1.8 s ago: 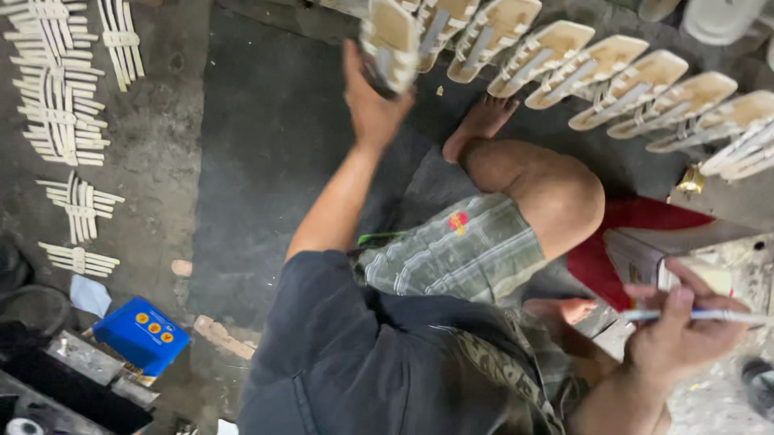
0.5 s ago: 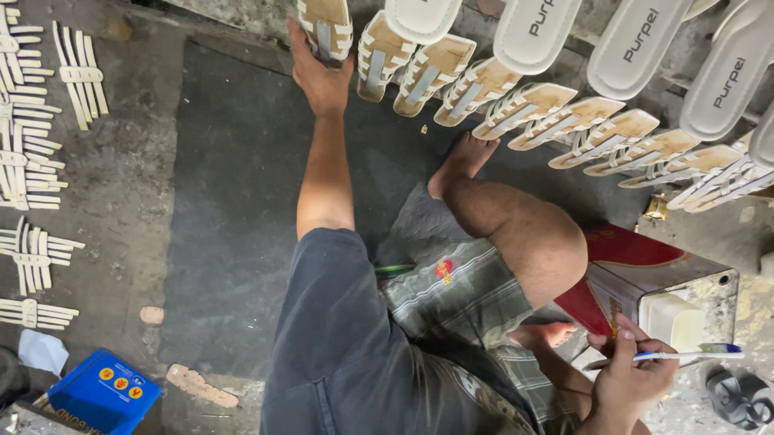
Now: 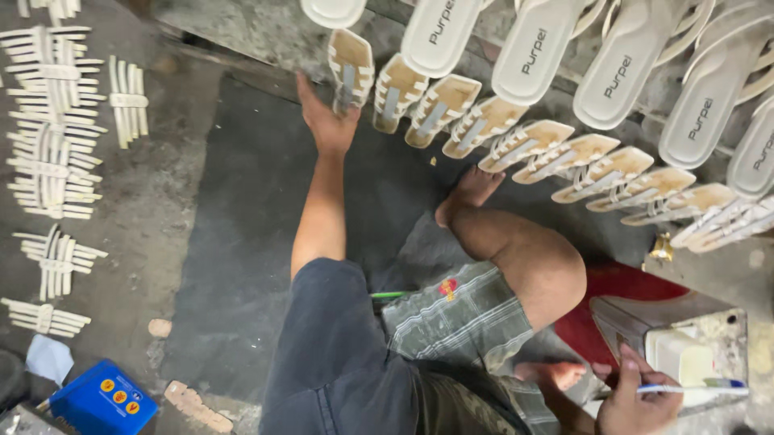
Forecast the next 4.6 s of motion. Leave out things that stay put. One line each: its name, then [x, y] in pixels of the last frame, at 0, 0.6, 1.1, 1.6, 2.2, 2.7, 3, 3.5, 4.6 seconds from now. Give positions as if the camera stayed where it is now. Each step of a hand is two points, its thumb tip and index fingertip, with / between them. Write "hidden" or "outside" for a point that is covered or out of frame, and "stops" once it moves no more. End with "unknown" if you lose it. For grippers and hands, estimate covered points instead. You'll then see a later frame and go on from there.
white strappy sandal with tan underside: [350, 70] [379, 61] stops
white strappy sandal with tan underside: hidden outside [600, 333] [562, 381] [621, 394] [669, 424] [672, 430] outside outside
white and blue toothbrush: [683, 389] [623, 381] outside [644, 423] outside outside outside outside outside
left hand: [355, 96]/[292, 63] outside [562, 368]/[568, 344] [579, 321]/[582, 332] [601, 418]/[628, 360] outside outside outside outside
right hand: [634, 352]/[648, 369] [597, 352]/[611, 363] [579, 409]/[594, 426] [629, 430]/[661, 434] outside/[695, 430] outside outside outside outside

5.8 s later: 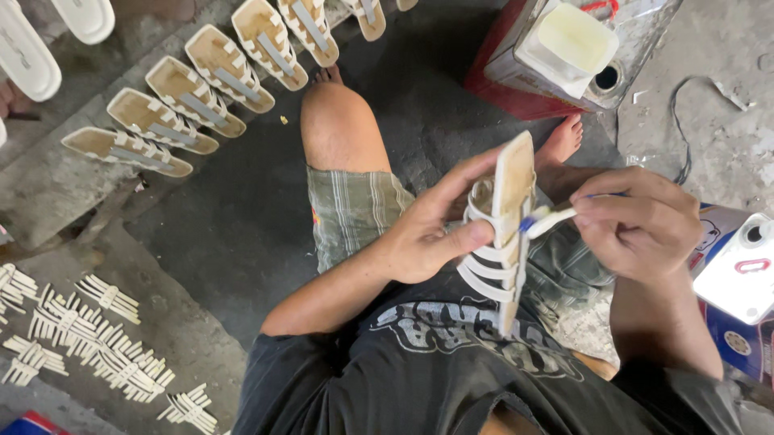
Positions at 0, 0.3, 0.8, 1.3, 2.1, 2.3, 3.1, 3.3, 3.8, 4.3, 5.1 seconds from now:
white strappy sandal with tan underside: [505, 232] [506, 232] [501, 234] [496, 224] [463, 234] [454, 231] [456, 213] [476, 219] [484, 223] stops
white and blue toothbrush: [571, 213] [550, 202] [565, 199] [566, 219] [526, 189] [517, 262] [611, 109] [552, 176] [529, 205] stops
left hand: [491, 231]/[501, 154] [482, 205]/[497, 143] [486, 201]/[498, 141] [487, 212]/[496, 144] [423, 170]/[458, 142] [412, 167]/[443, 146] [435, 169]/[436, 135] [461, 183]/[458, 135] [472, 188]/[468, 135] stops
right hand: [579, 205]/[588, 198] [556, 196]/[569, 196] [580, 196]/[589, 191] [579, 215]/[582, 210] [536, 193]/[536, 191] [535, 272]/[529, 259] [615, 112]/[610, 105] [550, 179]/[550, 166] [537, 202]/[540, 198] [537, 199]/[543, 194] [539, 201]/[545, 201]

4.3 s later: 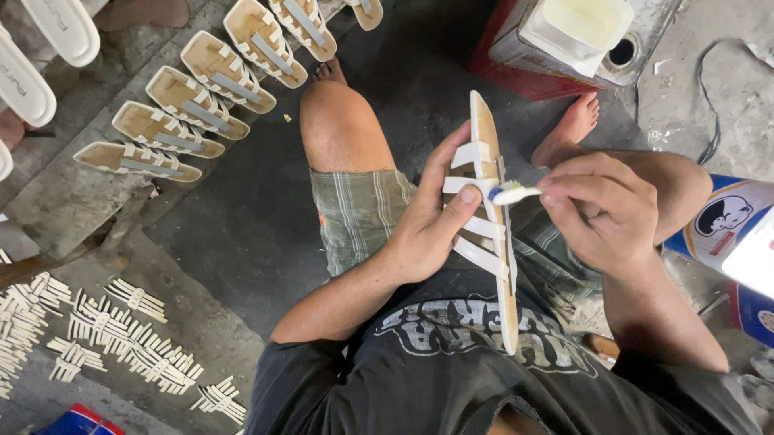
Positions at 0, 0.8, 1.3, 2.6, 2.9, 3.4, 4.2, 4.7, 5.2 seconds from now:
white strappy sandal with tan underside: [490, 220] [489, 217] [492, 220] [467, 214] [466, 215] [448, 173] [421, 153] [446, 152] [455, 132]
white and blue toothbrush: [538, 191] [539, 193] [535, 198] [526, 247] [529, 240] [567, 245] [557, 162] [665, 50] [559, 174]
left hand: [474, 190]/[466, 128] [472, 188]/[461, 124] [465, 193]/[460, 128] [471, 239]/[437, 135] [473, 239]/[437, 136] [451, 213]/[394, 120] [423, 180]/[431, 150] [444, 181]/[460, 162] [451, 181]/[471, 155]
right hand: [545, 187]/[550, 182] [548, 190]/[553, 190] [543, 198]/[549, 189] [534, 245]/[538, 239] [543, 239]/[548, 235] [519, 265]/[508, 234] [549, 178]/[562, 156] [621, 40]/[619, 26] [561, 179]/[560, 163]

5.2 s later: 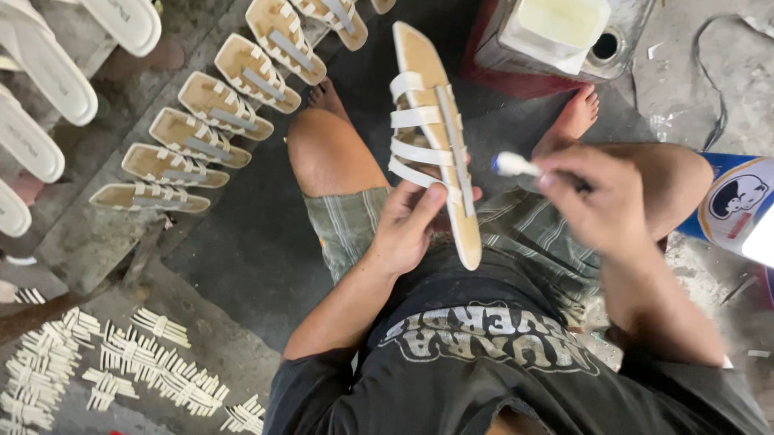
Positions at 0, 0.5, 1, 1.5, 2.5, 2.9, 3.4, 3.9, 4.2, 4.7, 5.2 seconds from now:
white strappy sandal with tan underside: [435, 143] [450, 148] [449, 146] [451, 149] [484, 145] [481, 150] [437, 153] [460, 144] [457, 146] [459, 155] [481, 191]
white and blue toothbrush: [542, 173] [512, 196] [521, 216] [520, 209] [582, 209] [594, 64] [613, 54] [501, 203] [502, 216] [498, 220] [526, 135]
left hand: [436, 190]/[454, 163] [453, 204]/[470, 187] [455, 198]/[472, 183] [456, 198]/[473, 183] [488, 212]/[472, 181] [492, 188]/[464, 137] [459, 184]/[412, 138] [464, 194]/[447, 189] [464, 189]/[454, 181] [466, 191]/[450, 155] [473, 214]/[474, 148]
right hand: [544, 178]/[542, 163] [515, 196]/[519, 188] [531, 216]/[531, 206] [525, 208]/[529, 200] [536, 181]/[561, 178] [595, 80]/[612, 59] [618, 54]/[611, 41] [511, 211]/[502, 199] [506, 220]/[505, 211] [501, 223]/[506, 217] [532, 145]/[534, 130]

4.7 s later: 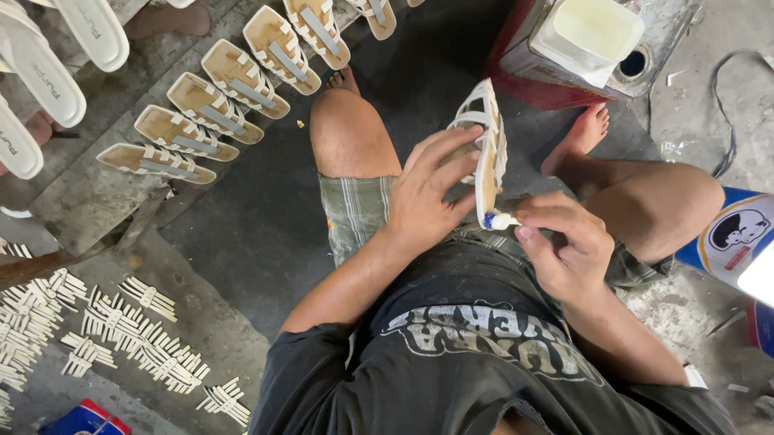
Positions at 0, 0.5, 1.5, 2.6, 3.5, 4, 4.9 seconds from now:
white strappy sandal with tan underside: [486, 151] [507, 187] [489, 197] [485, 193] [452, 176] [483, 179] [475, 179]
white and blue toothbrush: [516, 221] [555, 138] [547, 177] [543, 194] [665, 73] [532, 186] [530, 195]
left hand: [487, 189]/[478, 150] [497, 210]/[504, 144] [478, 187]/[490, 115] [474, 183]/[483, 117] [427, 164]/[426, 125] [474, 200]/[470, 123] [470, 201]/[460, 120]
right hand: [519, 224]/[525, 219] [560, 149]/[564, 134] [552, 175]/[556, 174] [550, 187]/[557, 187] [642, 68]/[631, 54] [537, 191]/[539, 181] [541, 196]/[542, 189]

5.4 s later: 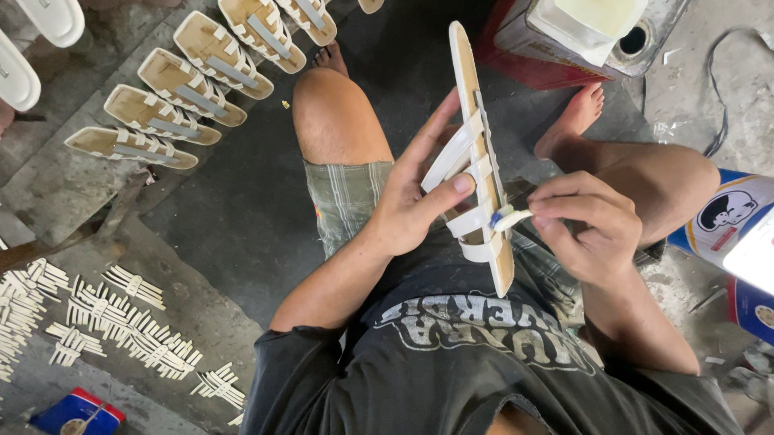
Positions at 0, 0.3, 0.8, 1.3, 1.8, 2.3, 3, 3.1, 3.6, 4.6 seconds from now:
white strappy sandal with tan underside: [478, 163] [479, 165] [478, 165] [475, 164] [466, 138] [498, 136] [186, 214] [173, 221] [171, 198] [55, 249]
white and blue toothbrush: [530, 214] [536, 211] [537, 220] [527, 235] [562, 128] [669, 54] [423, 129] [426, 123] [433, 109] [462, 147]
left hand: [470, 182]/[452, 101] [471, 186]/[458, 102] [472, 186]/[456, 105] [459, 182]/[449, 106] [485, 203]/[425, 92] [444, 236]/[434, 208] [220, 211]/[170, 242] [192, 212]/[152, 245] [187, 188]/[150, 221] [65, 207]/[70, 193]
right hand: [537, 212]/[541, 206] [549, 206]/[549, 202] [548, 216]/[551, 211] [532, 224]/[536, 219] [578, 130]/[534, 106] [567, 100]/[592, 73] [394, 149]/[419, 127] [398, 137]/[421, 119] [399, 115]/[427, 108] [425, 155]/[447, 149]

